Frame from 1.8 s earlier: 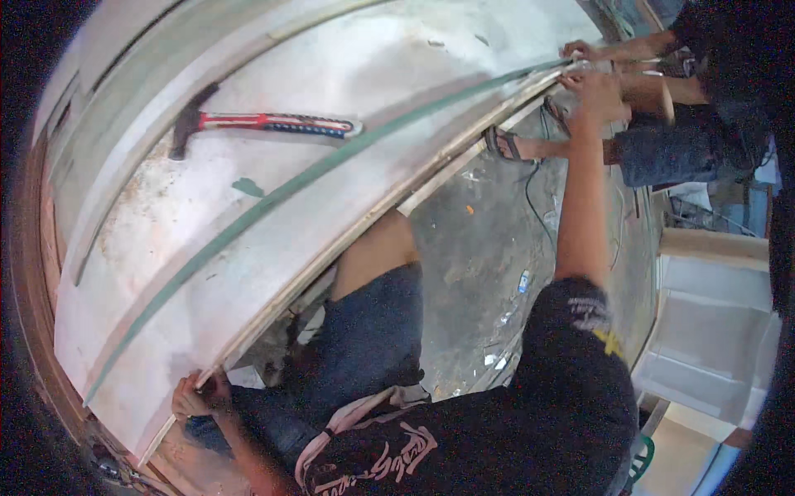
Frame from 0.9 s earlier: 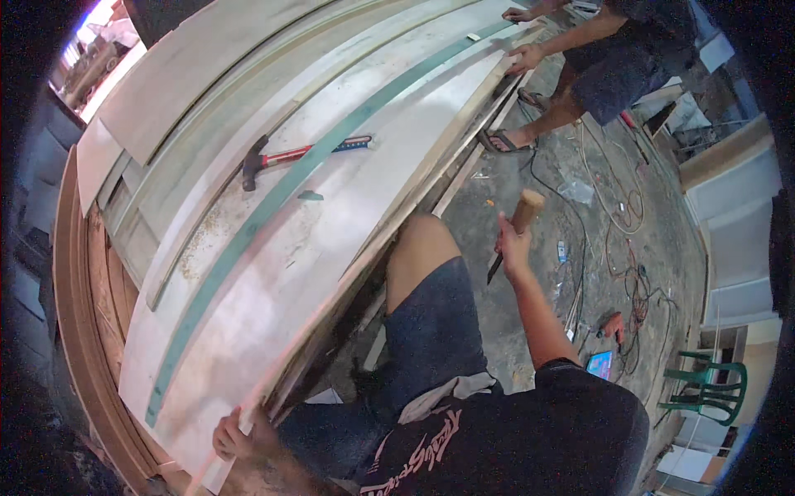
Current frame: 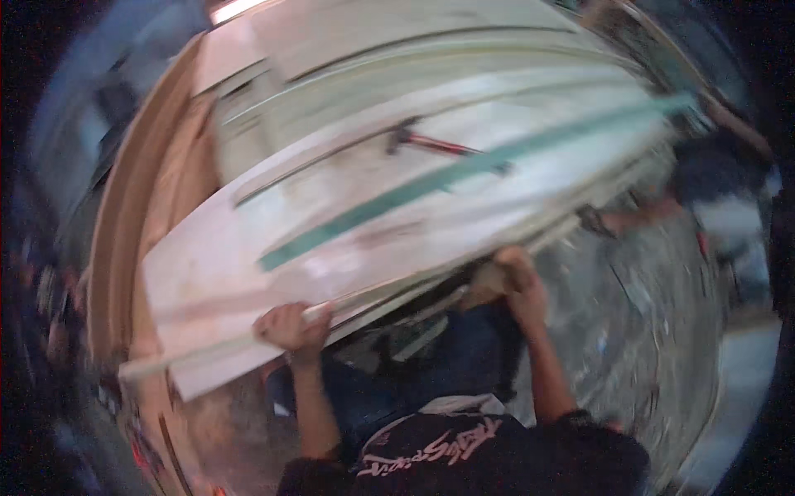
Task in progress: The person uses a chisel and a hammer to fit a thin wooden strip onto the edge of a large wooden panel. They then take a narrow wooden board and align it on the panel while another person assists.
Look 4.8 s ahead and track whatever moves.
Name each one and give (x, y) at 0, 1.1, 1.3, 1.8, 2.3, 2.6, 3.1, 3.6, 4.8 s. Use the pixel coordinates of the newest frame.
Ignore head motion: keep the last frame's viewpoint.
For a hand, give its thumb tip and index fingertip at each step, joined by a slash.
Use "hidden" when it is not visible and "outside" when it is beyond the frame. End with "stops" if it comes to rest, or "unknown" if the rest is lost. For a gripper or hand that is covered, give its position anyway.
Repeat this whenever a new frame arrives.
long thin pale wooden strip: (453, 269) (402, 305) (393, 315) (463, 275) (393, 314) (398, 303) (348, 298) (388, 296) (312, 309)
wooden-handled chisel: (497, 278) (528, 244) (516, 251) (520, 251) (508, 260) (499, 254) (497, 273) (469, 258) (71, 289)
left hand: (332, 299)/(310, 303) (341, 319)/(318, 327) (341, 324)/(318, 330) (317, 321)/(291, 324) (305, 329)/(290, 336) (298, 321)/(288, 325) (282, 321)/(243, 306) (285, 332)/(251, 320) (292, 312)/(263, 301)
right hand: (509, 277)/(522, 263) (511, 236)/(516, 240) (518, 242)/(509, 239) (501, 250)/(505, 249) (512, 246)/(503, 248) (495, 245)/(493, 246) (486, 256)/(483, 250) (494, 256)/(477, 244) (75, 293)/(71, 285)

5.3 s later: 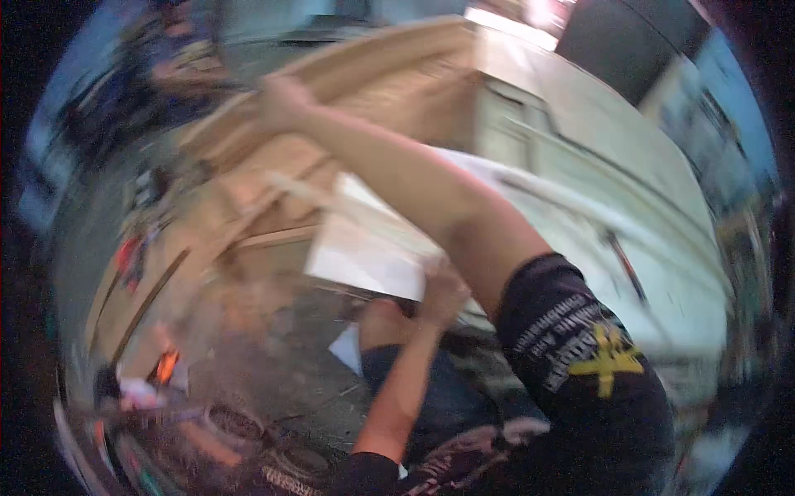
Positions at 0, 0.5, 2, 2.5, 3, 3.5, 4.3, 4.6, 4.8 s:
long thin pale wooden strip: (478, 294) (548, 316) (536, 303) (523, 287) (525, 286) (522, 288) (519, 297) (526, 306) (531, 310)
claw hammer with red and blue handle: (625, 264) (629, 261) (394, 182) (256, 134) (214, 153) (209, 147) (137, 67) stops
left hand: (487, 280)/(478, 254) (512, 284)/(502, 253) (483, 286)/(475, 257) (489, 286)/(480, 254) (494, 285)/(480, 255) (491, 285)/(478, 255) (489, 289)/(476, 260) stops
right hand: (285, 98)/(295, 79) (649, 270)/(652, 264) (432, 198)/(447, 198) (282, 100)/(277, 116) (254, 117)/(256, 137) (246, 116)/(249, 139) (536, 286)/(550, 267) (550, 316)/(567, 297) (545, 324)/(555, 308)

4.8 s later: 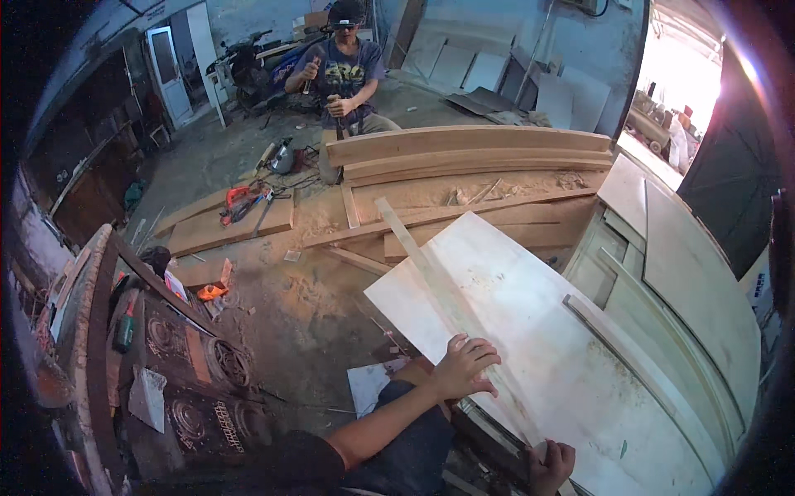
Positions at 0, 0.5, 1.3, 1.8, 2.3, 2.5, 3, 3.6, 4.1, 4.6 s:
long thin pale wooden strip: (530, 434) (542, 414) (616, 473) (633, 463) (581, 410) (568, 413) (576, 401) (632, 448) stops
left hand: (496, 390)/(498, 357) (496, 381)/(492, 352) (483, 369)/(475, 343) (488, 365)/(483, 337) (489, 369)/(480, 343) (489, 373)/(481, 346) (477, 376)/(475, 346) (474, 454)/(452, 441) (407, 447)/(397, 427) outside/(524, 489)
right hand: (532, 451)/(551, 441) (545, 438)/(559, 434) (553, 447)/(572, 437) (564, 436)/(583, 427) (587, 452)/(606, 436) (585, 456)/(605, 437) (583, 451)/(603, 431) (556, 464)/(578, 447) outside unknown

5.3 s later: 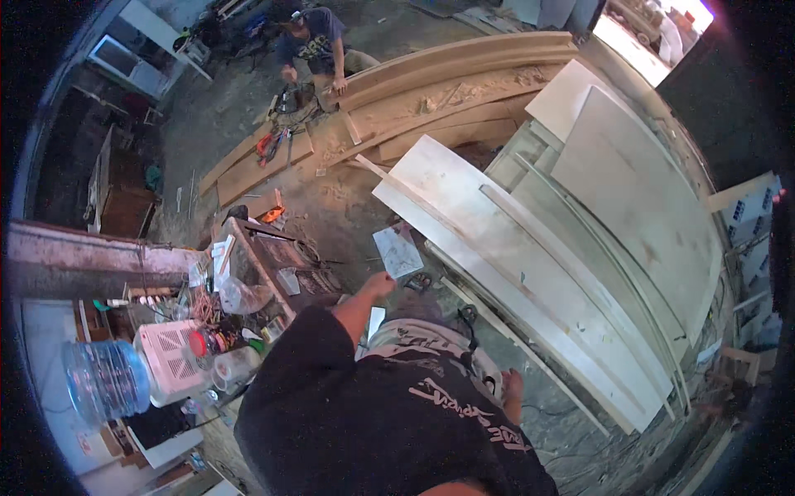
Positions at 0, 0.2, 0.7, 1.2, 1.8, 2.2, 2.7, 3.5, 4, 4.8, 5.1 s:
left hand: (398, 279)/(392, 278) (445, 321)/(442, 314) (383, 345)/(380, 346) (397, 365)/(397, 361) (368, 353)/(370, 349) (377, 386)/(378, 386) (384, 376)/(383, 373) (393, 348)/(390, 343) (439, 244)/(441, 241) (185, 439)/(84, 258) (184, 439)/(80, 262)
right hand: (513, 365)/(507, 366) (521, 378)/(521, 375) (533, 328)/(531, 331) (496, 326)/(497, 325) (499, 354)/(501, 353) (474, 340)/(474, 342) (467, 341)/(472, 339) (493, 323)/(494, 321) (481, 358)/(483, 360) (525, 303)/(524, 304) (498, 278)/(497, 281)

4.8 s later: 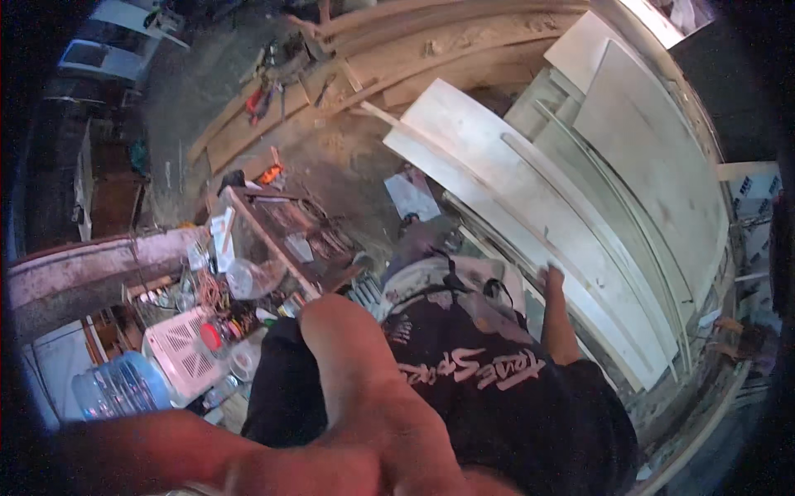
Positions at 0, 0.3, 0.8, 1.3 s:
right hand: (548, 256)/(547, 256) (522, 231)/(519, 233) (522, 292)/(525, 291) (521, 281)/(518, 282)

